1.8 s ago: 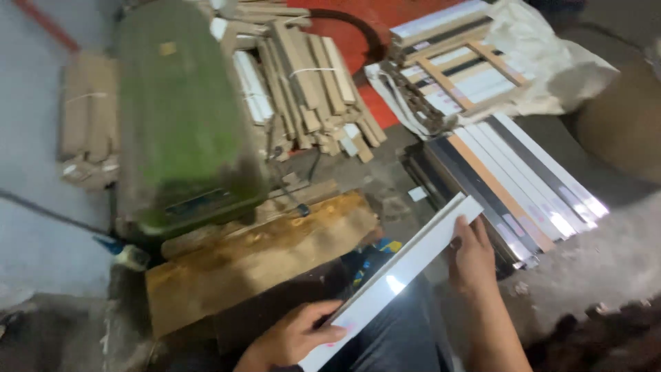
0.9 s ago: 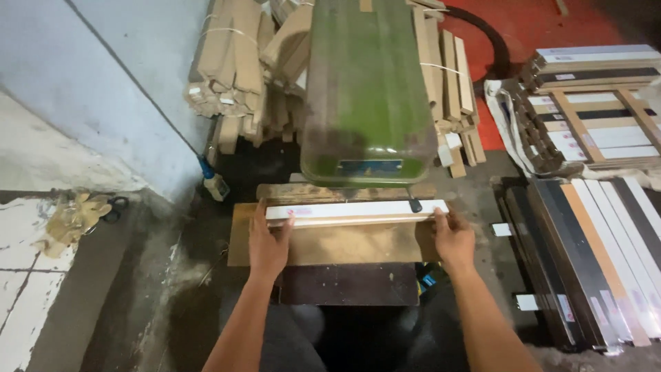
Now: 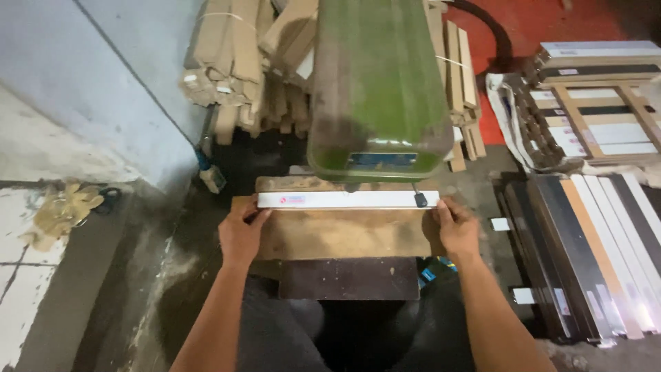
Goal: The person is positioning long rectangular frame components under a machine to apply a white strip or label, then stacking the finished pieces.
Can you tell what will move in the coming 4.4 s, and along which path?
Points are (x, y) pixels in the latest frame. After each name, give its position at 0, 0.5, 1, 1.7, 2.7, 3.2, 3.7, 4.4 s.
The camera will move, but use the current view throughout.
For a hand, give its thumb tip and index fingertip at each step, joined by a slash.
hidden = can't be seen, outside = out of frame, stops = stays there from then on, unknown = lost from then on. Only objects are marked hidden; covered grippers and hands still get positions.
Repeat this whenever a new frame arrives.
drill press feed handle with black knobs: (419, 198) (419, 198) (419, 198) hidden (432, 181) (433, 181) (443, 173) hidden
left hand: (270, 211)/(258, 204) (266, 210)/(257, 204) (315, 215)/(313, 197) (333, 204)/(333, 194) (333, 204)/(331, 195) (335, 205)/(331, 197) (332, 208)/(336, 198) (331, 209)/(336, 197)
right hand: (440, 203)/(439, 202) (441, 204)/(438, 201) (437, 188)/(428, 196) (402, 144)/(399, 145) (440, 191)/(436, 176) (437, 195)/(432, 181) (441, 177)/(441, 170) (450, 110)/(436, 120)

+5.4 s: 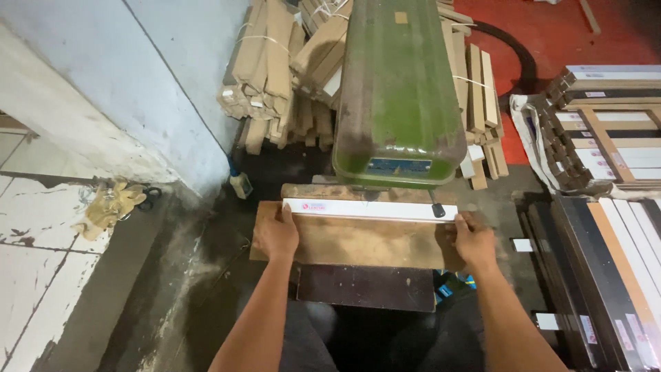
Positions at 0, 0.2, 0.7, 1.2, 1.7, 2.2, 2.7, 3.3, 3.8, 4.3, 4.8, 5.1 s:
white laminated wooden strips: (370, 210) (371, 210) (410, 213) stops
drill press feed handle with black knobs: (437, 209) (437, 209) (437, 209) (437, 209) (437, 209) (436, 210) (435, 212) (451, 193) (450, 194) (461, 188) (432, 210) (433, 211)
left hand: (286, 208)/(276, 210) (288, 209)/(287, 214) (321, 209)/(325, 212) (320, 207)/(320, 209) (346, 215)/(344, 202) (349, 226)/(352, 208) (347, 226)/(351, 207) (352, 228)/(357, 208) stops
right hand: (455, 218)/(457, 220) (458, 222)/(459, 224) (501, 224)/(496, 226) (496, 220)/(490, 222) (455, 213)/(449, 212) (406, 160)/(402, 168) (460, 125)/(457, 109) (448, 212)/(453, 193) (450, 210)/(450, 193) (457, 190)/(457, 180) (456, 129)/(459, 115) (443, 179)/(447, 178)

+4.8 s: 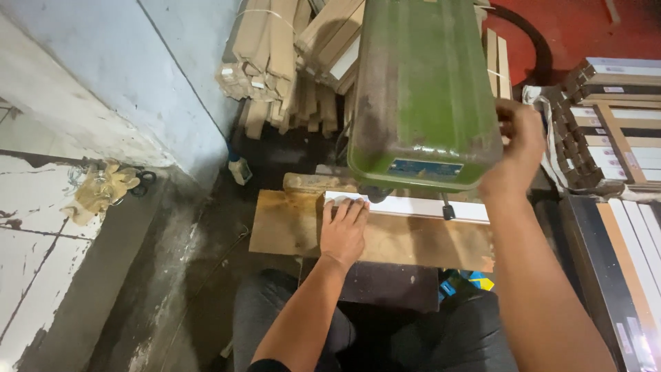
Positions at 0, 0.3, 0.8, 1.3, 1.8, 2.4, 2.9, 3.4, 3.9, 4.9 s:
white laminated wooden strips: (417, 208) (419, 207) (416, 208) (430, 211) (452, 210) (454, 211) (451, 211) (450, 207) (453, 210) (454, 216)
drill press feed handle with black knobs: (448, 210) (447, 209) (446, 209) (446, 209) (446, 209) (446, 209) (455, 206) (466, 201) (488, 179) (484, 188)
left hand: (357, 224)/(366, 206) (360, 221)/(366, 205) (350, 217)/(353, 201) (337, 201)/(339, 206) (361, 200)/(364, 204) stops
right hand: (483, 124)/(488, 109) (458, 175)/(462, 174) (515, 219)/(518, 218) (527, 225)/(523, 227) (546, 226)/(540, 230) (530, 216)/(540, 216) (444, 202)/(444, 200) (481, 105)/(478, 104) (487, 192)/(484, 171) (481, 194)/(479, 180)

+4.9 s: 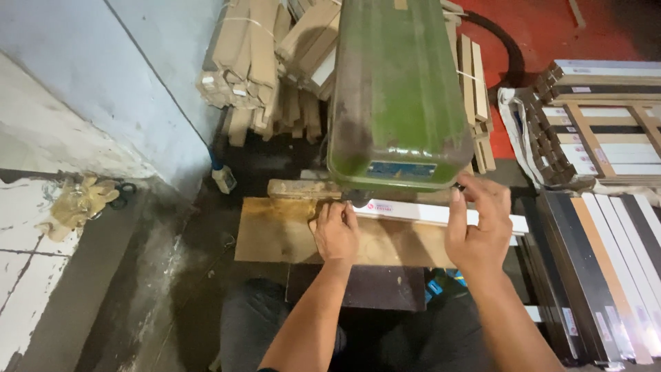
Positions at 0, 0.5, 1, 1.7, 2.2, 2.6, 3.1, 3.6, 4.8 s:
white laminated wooden strips: (437, 215) (437, 212) (437, 214) (435, 218) (337, 214) (318, 205) stops
drill press feed handle with black knobs: (460, 186) (423, 203) (427, 206) (431, 207) (431, 207) (431, 207) (431, 207) (426, 203) (461, 187)
left hand: (348, 205)/(346, 210) (348, 206)/(347, 213) (347, 207)/(346, 210) (345, 207)/(343, 209) (245, 214)/(242, 215) (227, 210)/(226, 209) (277, 201)/(267, 191) (346, 225)/(347, 205) (346, 230)/(348, 204)
right hand: (459, 192)/(457, 178) (470, 128)/(471, 121) (432, 195)/(432, 190) (528, 234)/(525, 232) (430, 226)/(430, 225) (407, 215)/(407, 211) (414, 216)/(411, 213) (427, 205)/(422, 219) (460, 201)/(460, 180)

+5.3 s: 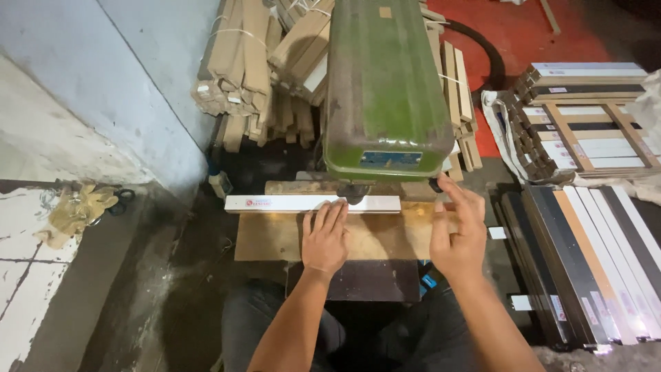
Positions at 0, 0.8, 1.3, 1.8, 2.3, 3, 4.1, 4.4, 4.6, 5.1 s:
white laminated wooden strips: (313, 204) (314, 203) (314, 204) (315, 205) (316, 202) (280, 203) stops
drill press feed handle with black knobs: (436, 185) (456, 158) (426, 198) (425, 205) (421, 203) (421, 203) (413, 197) (420, 203) (428, 193) (450, 162)
left hand: (344, 228)/(347, 204) (344, 219)/(348, 204) (342, 219)/(347, 206) (343, 219)/(347, 206) (238, 204)/(217, 202) (193, 208)/(187, 209) (344, 230)/(343, 205) stops
right hand: (441, 204)/(438, 184) (452, 161)/(455, 150) (455, 111)/(442, 111) (442, 206)/(426, 210) (395, 209)/(397, 211) (363, 209)/(362, 210) (406, 195)/(408, 212) (397, 120)/(392, 130) (427, 101)/(418, 101) (457, 173)/(448, 153)

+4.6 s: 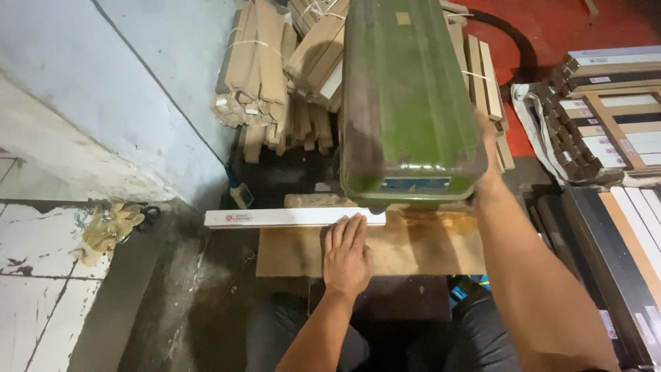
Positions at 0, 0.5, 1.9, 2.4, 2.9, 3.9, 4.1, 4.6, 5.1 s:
white laminated wooden strips: (295, 217) (295, 220) (296, 221) (296, 221) (296, 219) (427, 230) (432, 220) stops
drill press feed handle with black knobs: (454, 207) (480, 175) (493, 168) (466, 196) (450, 214) (450, 214) (450, 214) (449, 216) (472, 206)
left hand: (364, 247)/(365, 220) (364, 247)/(364, 220) (366, 244)/(365, 217) (367, 244)/(365, 218) (342, 233)/(343, 213) (353, 236)/(345, 222) (361, 228)/(356, 211) stops
right hand: (451, 109)/(440, 110) (489, 189)/(477, 169) (488, 168)/(491, 157) (472, 137)/(458, 134) (414, 229)/(409, 229) (522, 227)/(522, 226) (525, 222)/(526, 222) (453, 222)/(446, 216) (436, 196)/(437, 209)

